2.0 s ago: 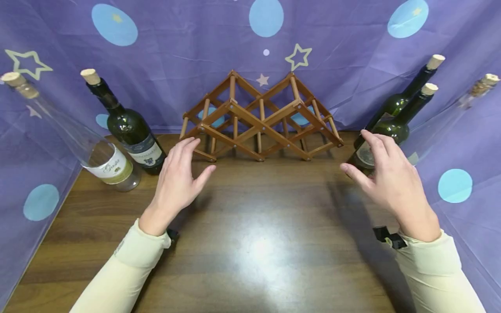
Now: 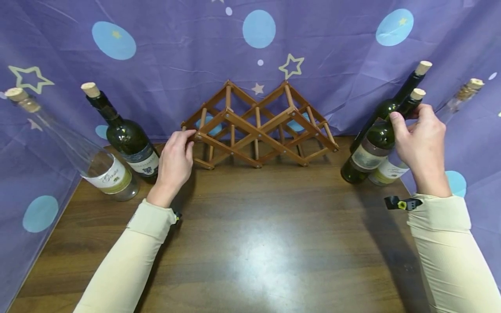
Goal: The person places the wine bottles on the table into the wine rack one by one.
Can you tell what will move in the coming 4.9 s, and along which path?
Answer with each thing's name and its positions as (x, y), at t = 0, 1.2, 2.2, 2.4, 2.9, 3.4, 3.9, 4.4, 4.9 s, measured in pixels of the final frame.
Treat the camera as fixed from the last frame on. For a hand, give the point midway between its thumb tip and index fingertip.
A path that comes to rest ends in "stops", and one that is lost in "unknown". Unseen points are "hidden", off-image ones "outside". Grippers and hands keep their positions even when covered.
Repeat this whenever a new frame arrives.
dark green wine bottle: (377, 143) (375, 145) (353, 154) (346, 156) (321, 161) (296, 167) (284, 173) (279, 175) (274, 179)
left hand: (188, 136) (194, 152) (215, 170) (221, 172) (233, 177) (246, 180) (250, 181) (246, 183) (240, 183)
right hand: (396, 112) (398, 113) (380, 123) (376, 126) (354, 136) (333, 145) (320, 153) (314, 157) (314, 160)

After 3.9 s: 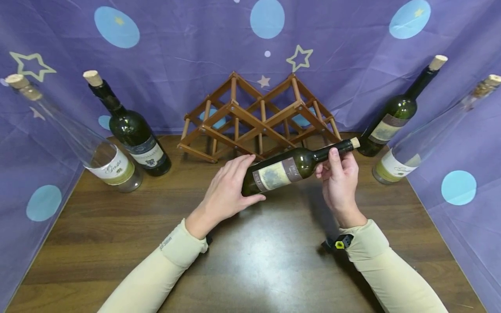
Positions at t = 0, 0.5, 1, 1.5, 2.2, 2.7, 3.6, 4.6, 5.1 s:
dark green wine bottle: (290, 169) (284, 171) (279, 175) (274, 178) (274, 187) (275, 192) (286, 193) (317, 185) (337, 183)
left hand: (255, 177) (250, 178) (243, 178) (236, 181) (235, 188) (237, 191) (237, 189) (208, 154) (194, 137)
right hand: (327, 150) (320, 154) (320, 157) (315, 164) (296, 188) (291, 194) (307, 197) (338, 199) (355, 201)

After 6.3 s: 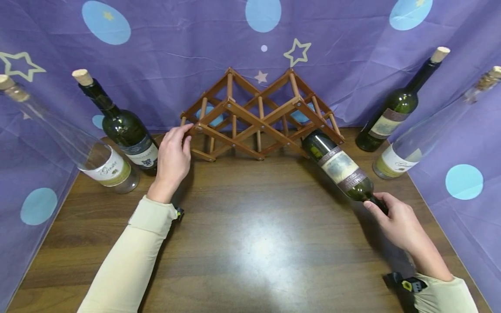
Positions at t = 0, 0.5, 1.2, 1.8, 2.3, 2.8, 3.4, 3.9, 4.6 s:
dark green wine bottle: (347, 172) (334, 170) (321, 159) (319, 151) (317, 145) (315, 140) stops
right hand: (363, 199) (345, 200) (328, 193) (323, 185) (320, 176) (317, 168) (316, 165) (324, 162) (357, 150)

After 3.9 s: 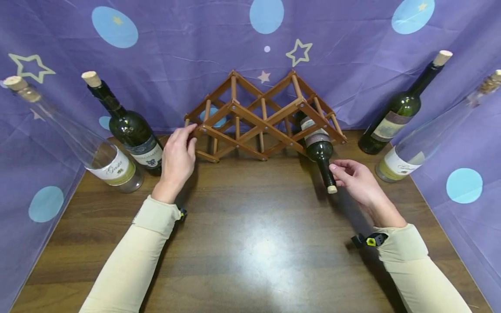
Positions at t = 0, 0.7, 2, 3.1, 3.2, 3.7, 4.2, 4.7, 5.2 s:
clear glass wine bottle: (427, 137) (427, 137) (427, 137) (425, 138) (425, 138) (428, 138) (432, 132) (426, 129) (408, 129)
left hand: (190, 131) (187, 132) (202, 159) (219, 189) (219, 189) (219, 187) (220, 185) (221, 181) (223, 177)
right hand: (326, 164) (359, 152) (440, 129) (427, 130) (427, 130) (431, 127) (438, 120) (440, 113) (428, 111)

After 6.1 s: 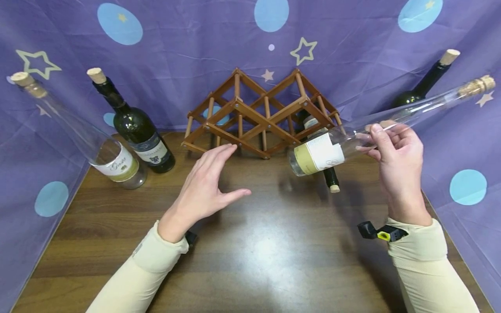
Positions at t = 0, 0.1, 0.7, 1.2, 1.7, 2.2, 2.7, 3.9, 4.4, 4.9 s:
clear glass wine bottle: (366, 136) (359, 139) (326, 150) (304, 159) (295, 162) (293, 165) (288, 167) (278, 172) (279, 182) (281, 188)
left hand: (237, 170) (239, 169) (253, 170) (262, 173) (261, 175) (259, 177) (255, 176) (244, 177) (245, 184) (247, 187)
right hand: (370, 128) (363, 130) (329, 142) (306, 153) (295, 159) (292, 162) (290, 164) (311, 168) (303, 177) (303, 186)

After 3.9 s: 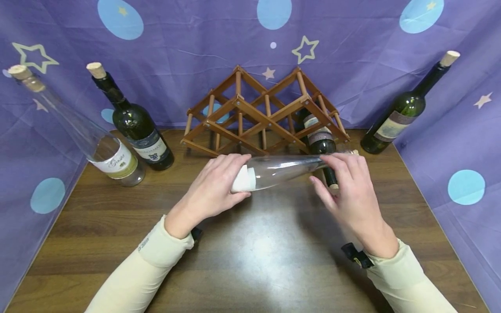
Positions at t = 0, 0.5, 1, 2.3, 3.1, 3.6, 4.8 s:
clear glass wine bottle: (279, 170) (280, 181) (281, 186) (309, 176) (333, 170) (339, 166) (320, 161)
left hand: (244, 176) (245, 183) (247, 186) (205, 136) (192, 126) stops
right hand: (312, 167) (303, 176) (304, 185) (336, 185) (358, 189) (361, 190) (330, 191)

